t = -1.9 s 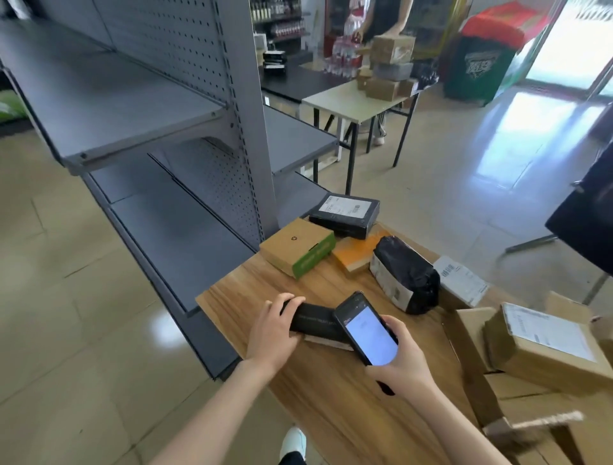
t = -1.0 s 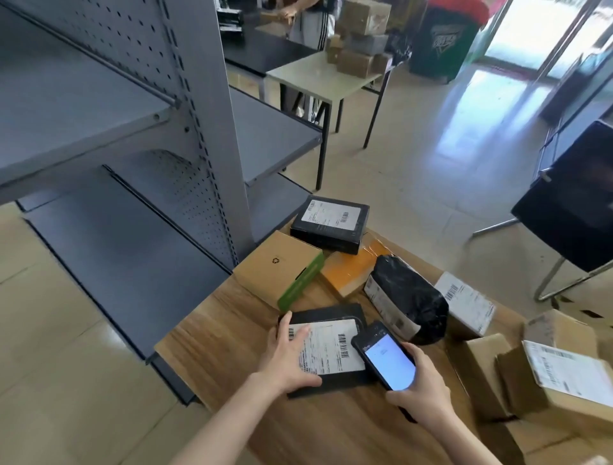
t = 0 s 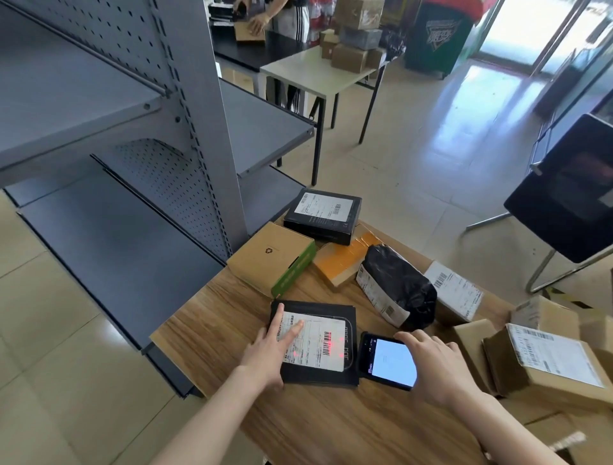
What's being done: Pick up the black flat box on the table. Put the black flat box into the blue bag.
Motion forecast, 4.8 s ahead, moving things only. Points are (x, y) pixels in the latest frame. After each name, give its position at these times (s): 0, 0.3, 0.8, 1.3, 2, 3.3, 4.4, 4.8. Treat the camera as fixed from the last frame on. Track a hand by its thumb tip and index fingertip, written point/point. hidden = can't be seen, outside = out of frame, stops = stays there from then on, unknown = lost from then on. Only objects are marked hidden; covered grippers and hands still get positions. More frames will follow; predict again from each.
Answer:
black flat box: (316, 343) (317, 343) (330, 356) (345, 346) outside hidden hidden hidden
handheld barcode scanner: (391, 361) (389, 365) (369, 374) (410, 401) outside hidden hidden hidden
left hand: (280, 385)/(301, 318) (299, 389)/(302, 319) (313, 377)/(309, 325) (344, 391)/(334, 328) outside unknown
right hand: (404, 380)/(394, 324) (401, 385)/(394, 327) (363, 405)/(380, 362) (392, 437)/(422, 387) unknown

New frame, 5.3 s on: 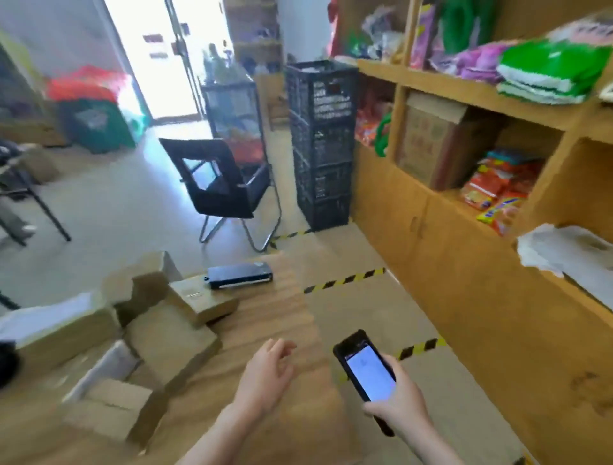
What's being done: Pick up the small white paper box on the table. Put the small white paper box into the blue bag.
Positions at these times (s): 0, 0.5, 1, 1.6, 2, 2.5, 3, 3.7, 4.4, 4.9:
small white-faced paper box: (115, 410) (115, 410) (77, 434) outside outside outside outside outside (326, 349) outside
handheld barcode scanner: (368, 372) (236, 366) (175, 398) (119, 430) (126, 422) (83, 453) (107, 441) (164, 409) (406, 422) outside
left hand: (295, 361)/(297, 346) (157, 402)/(131, 380) (115, 442)/(94, 413) (46, 446)/(19, 434) (55, 447)/(9, 436) outside outside outside/(27, 442) (311, 368)/(317, 323) outside
right hand: (362, 408)/(377, 357) (239, 393)/(241, 339) (185, 424)/(181, 369) (124, 460)/(129, 398) (136, 448)/(134, 388) outside/(83, 419) (129, 455)/(97, 404) (186, 425)/(158, 372) (393, 460)/(430, 410) outside

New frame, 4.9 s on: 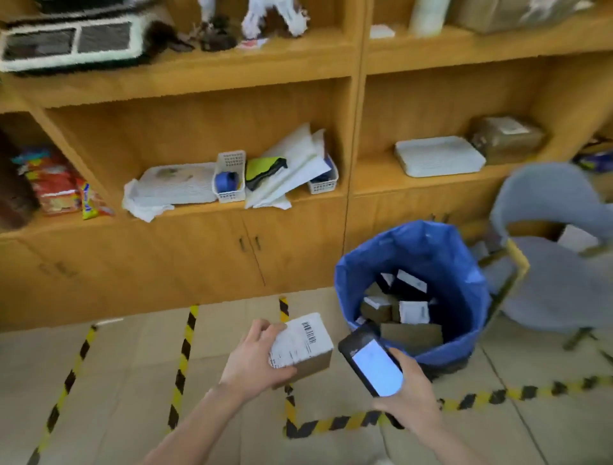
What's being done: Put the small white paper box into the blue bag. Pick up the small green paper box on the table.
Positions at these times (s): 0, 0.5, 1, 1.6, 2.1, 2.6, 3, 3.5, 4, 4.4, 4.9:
small white-faced paper box: (301, 347) (386, 310) (391, 293) (380, 287) (379, 283) (379, 283) hidden hidden hidden hidden hidden
handheld barcode scanner: (374, 365) (495, 343) (476, 311) (414, 291) (413, 288) (465, 303) outside hidden hidden hidden hidden
left hand: (296, 367)/(286, 324) (396, 314)/(387, 286) (403, 284)/(396, 265) (384, 277)/(378, 265) (382, 279)/(385, 267) (424, 278)/(426, 278) (556, 407)/(563, 413) unknown
right hand: (366, 402)/(382, 353) (490, 370)/(498, 349) (468, 322)/(482, 314) (402, 294)/(424, 298) (402, 291)/(422, 294) (447, 306)/(479, 310) outside unknown

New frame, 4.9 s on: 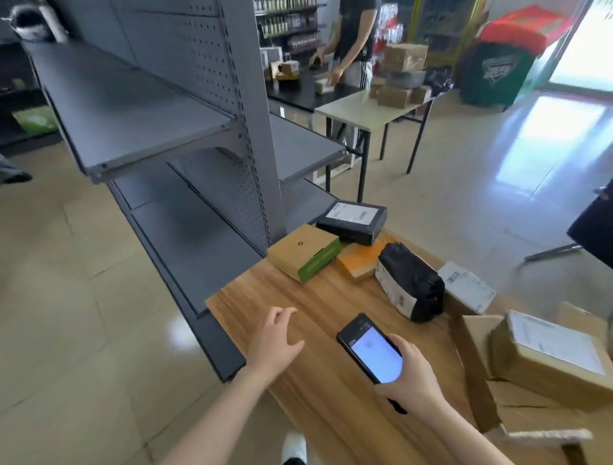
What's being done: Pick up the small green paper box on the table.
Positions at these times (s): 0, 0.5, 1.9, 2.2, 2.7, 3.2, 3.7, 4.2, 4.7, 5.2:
green-sided paper box: (304, 251) (304, 251) (301, 248) (303, 266) (293, 302) (297, 300) (288, 309) (288, 308) (284, 305) (280, 306)
handheld barcode scanner: (373, 353) (354, 298) (359, 297) (347, 300) (341, 319) (354, 320) (344, 321) (340, 314) (325, 301) (299, 289)
left hand: (305, 337)/(297, 309) (317, 278)/(319, 247) (310, 274)/(316, 235) (294, 261)/(292, 238) (279, 302)/(267, 278) (310, 314)/(289, 277) (283, 314)/(287, 273) (277, 321)/(273, 278) (267, 311)/(267, 272) (253, 286)/(243, 277)
right hand: (370, 385)/(389, 331) (345, 316)/(372, 288) (350, 317)/(375, 288) (339, 320)/(363, 288) (339, 343)/(359, 302) (351, 344)/(371, 303) (349, 344)/(360, 298) (348, 331)/(349, 288) (323, 322)/(340, 285) (293, 306)/(313, 279)

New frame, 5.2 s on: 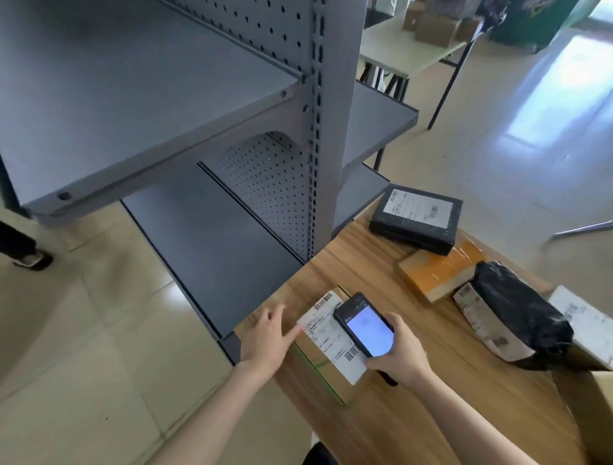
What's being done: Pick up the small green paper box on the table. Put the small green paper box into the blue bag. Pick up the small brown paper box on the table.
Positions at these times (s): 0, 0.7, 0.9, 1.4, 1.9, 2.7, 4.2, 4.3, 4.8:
green-sided paper box: (335, 343) (393, 365) (487, 420) outside hidden hidden hidden hidden hidden
handheld barcode scanner: (367, 329) (429, 387) outside outside hidden hidden hidden hidden hidden
left hand: (303, 323)/(284, 304) (388, 387)/(353, 320) (468, 447)/(433, 356) outside unknown
right hand: (365, 359)/(383, 312) (415, 427)/(446, 373) outside/(553, 450) unknown

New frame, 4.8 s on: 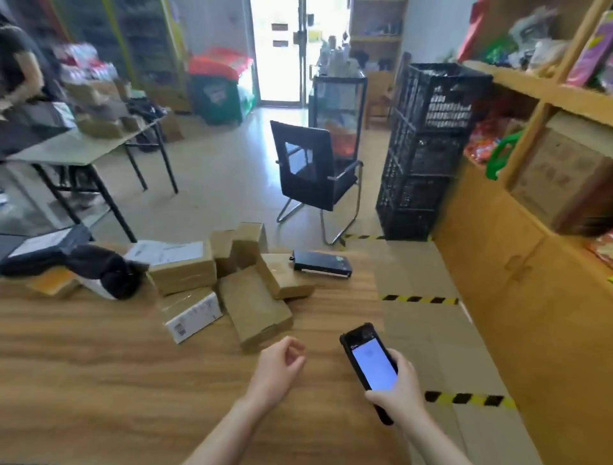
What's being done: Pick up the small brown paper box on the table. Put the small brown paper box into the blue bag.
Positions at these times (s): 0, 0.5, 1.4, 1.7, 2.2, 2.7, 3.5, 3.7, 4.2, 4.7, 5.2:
small brown paper box: (181, 266) (181, 266) (172, 264) (158, 253) (156, 254) (163, 251) (312, 276) (428, 344) outside outside outside
handheld barcode scanner: (371, 363) (286, 320) (196, 256) (193, 258) (190, 274) (191, 274) (369, 333) (513, 453) hidden hidden outside
left hand: (305, 358)/(306, 352) (242, 340)/(230, 323) (160, 275)/(159, 238) (144, 269)/(129, 232) (147, 272)/(127, 234) (152, 272)/(134, 233) (299, 305)/(293, 250) (416, 383)/(415, 310) outside outside outside
right hand: (365, 396)/(381, 353) (286, 343)/(295, 307) (189, 276)/(206, 248) (187, 278)/(203, 246) (186, 291)/(203, 261) (183, 292)/(205, 264) (350, 356)/(381, 325) outside/(532, 450) unknown

